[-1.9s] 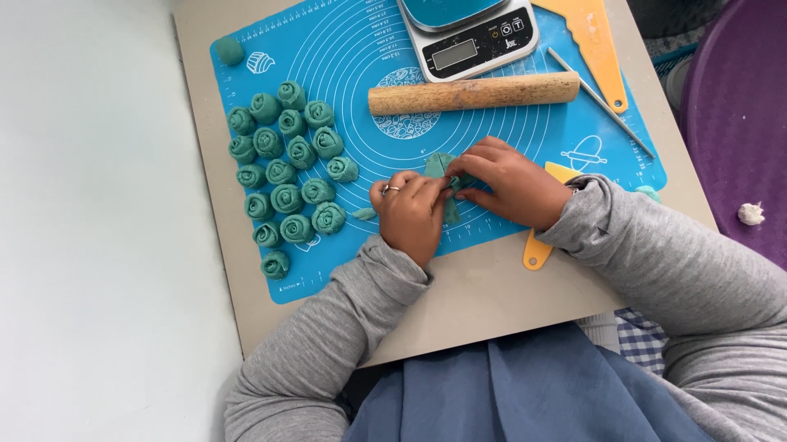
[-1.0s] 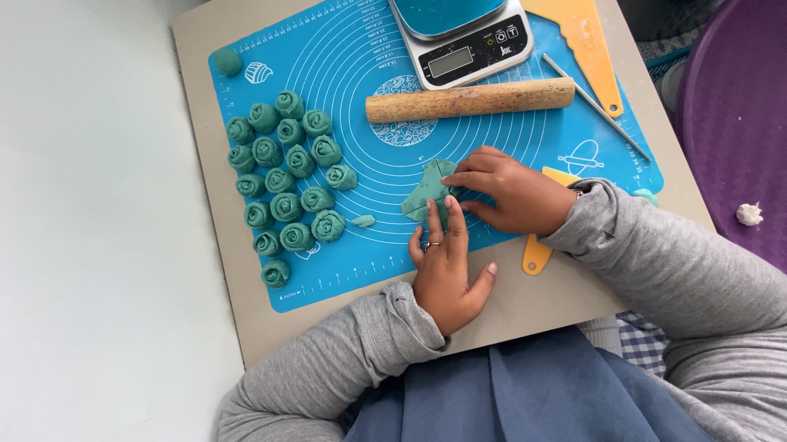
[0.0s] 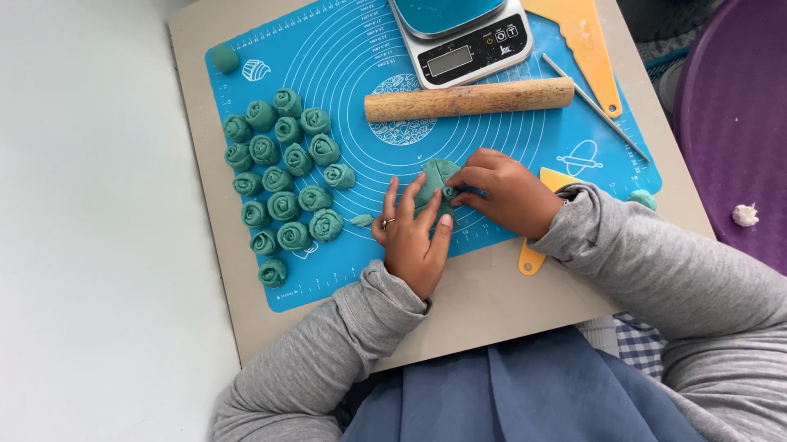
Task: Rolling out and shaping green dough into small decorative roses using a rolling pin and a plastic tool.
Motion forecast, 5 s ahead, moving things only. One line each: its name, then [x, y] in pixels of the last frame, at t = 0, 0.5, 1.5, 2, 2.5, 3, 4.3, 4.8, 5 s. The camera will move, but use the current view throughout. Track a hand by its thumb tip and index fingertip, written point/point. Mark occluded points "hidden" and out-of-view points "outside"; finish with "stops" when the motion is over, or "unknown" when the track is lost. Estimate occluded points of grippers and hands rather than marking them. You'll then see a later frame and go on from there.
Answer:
left hand: [446, 216]/[442, 194] [452, 219]/[444, 192] [413, 200]/[412, 173] [422, 204]/[418, 184] [421, 205]/[418, 183] [421, 204]/[419, 183] [441, 164]/[447, 166] [444, 170]/[458, 151] [448, 166]/[461, 146]
right hand: [455, 200]/[453, 185] [458, 195]/[457, 185] [487, 161]/[489, 154] [475, 184]/[479, 171] [471, 182]/[472, 175] [471, 182]/[463, 166] [470, 185]/[464, 175] [480, 190]/[477, 177] [486, 198]/[479, 183]

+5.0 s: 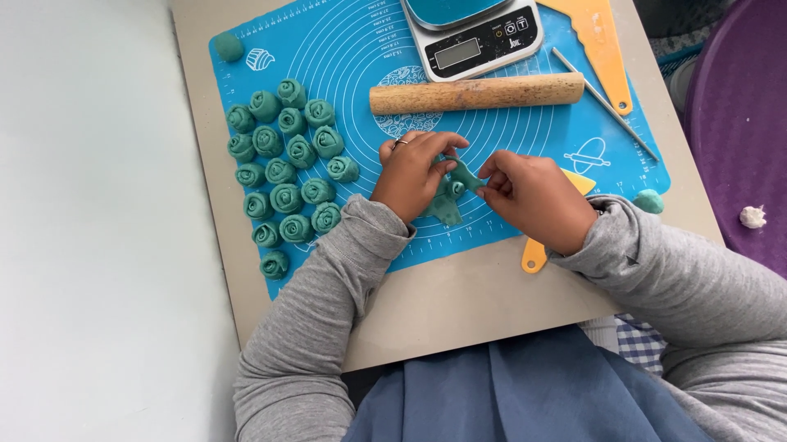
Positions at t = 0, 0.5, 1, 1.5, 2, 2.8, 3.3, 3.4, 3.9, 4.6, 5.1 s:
left hand: [453, 162]/[467, 141] [465, 155]/[480, 132] [469, 155]/[480, 141] [471, 153]/[486, 130] [418, 147]/[427, 129] [415, 198]/[405, 196] [412, 197]/[406, 192] [412, 197]/[406, 186] [414, 200]/[406, 195] [419, 198]/[416, 195] [419, 187]/[418, 179]
right hand: [491, 194]/[484, 179] [492, 197]/[486, 189] [490, 199]/[487, 192] [493, 201]/[496, 196] [492, 169]/[490, 166] [439, 166]/[440, 156] [436, 167]/[439, 157] [433, 166]/[441, 157] [436, 169]/[443, 167] [445, 170]/[442, 168] [451, 164]/[448, 163]

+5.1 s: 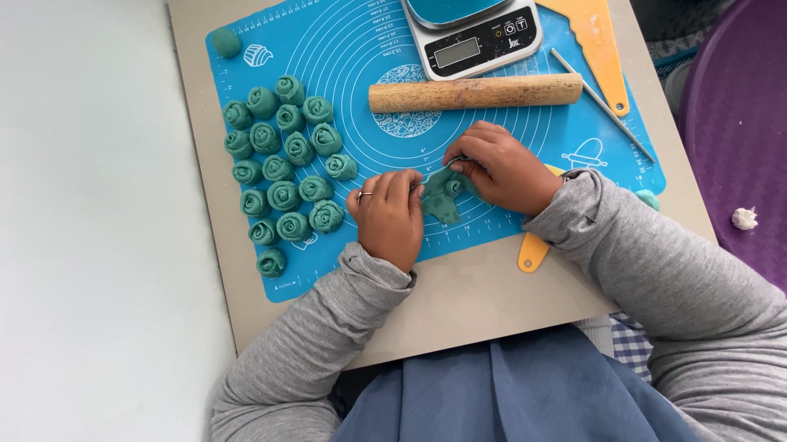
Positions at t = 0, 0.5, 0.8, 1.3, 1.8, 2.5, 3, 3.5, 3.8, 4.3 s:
small yellow plastic scraper: [544, 220] [544, 220] [544, 220] [548, 222] [452, 188] [425, 186] [424, 189] [416, 193] [409, 197] [521, 164]
left hand: [419, 186]/[417, 178] [409, 186]/[405, 174] [408, 188]/[404, 180] [403, 188]/[403, 175] [400, 186]/[401, 171] [397, 184]/[399, 165] [397, 183]/[399, 166] [398, 184]/[398, 166] [400, 183]/[400, 166] [408, 187]/[402, 169]
right hand: [451, 163]/[448, 162] [450, 153]/[446, 142] [522, 226]/[500, 209] [541, 245]/[507, 239] [467, 185]/[462, 169] [437, 179]/[435, 174] [434, 182]/[432, 180] [419, 194]/[419, 193] [412, 196]/[409, 193] [517, 139]/[512, 97]

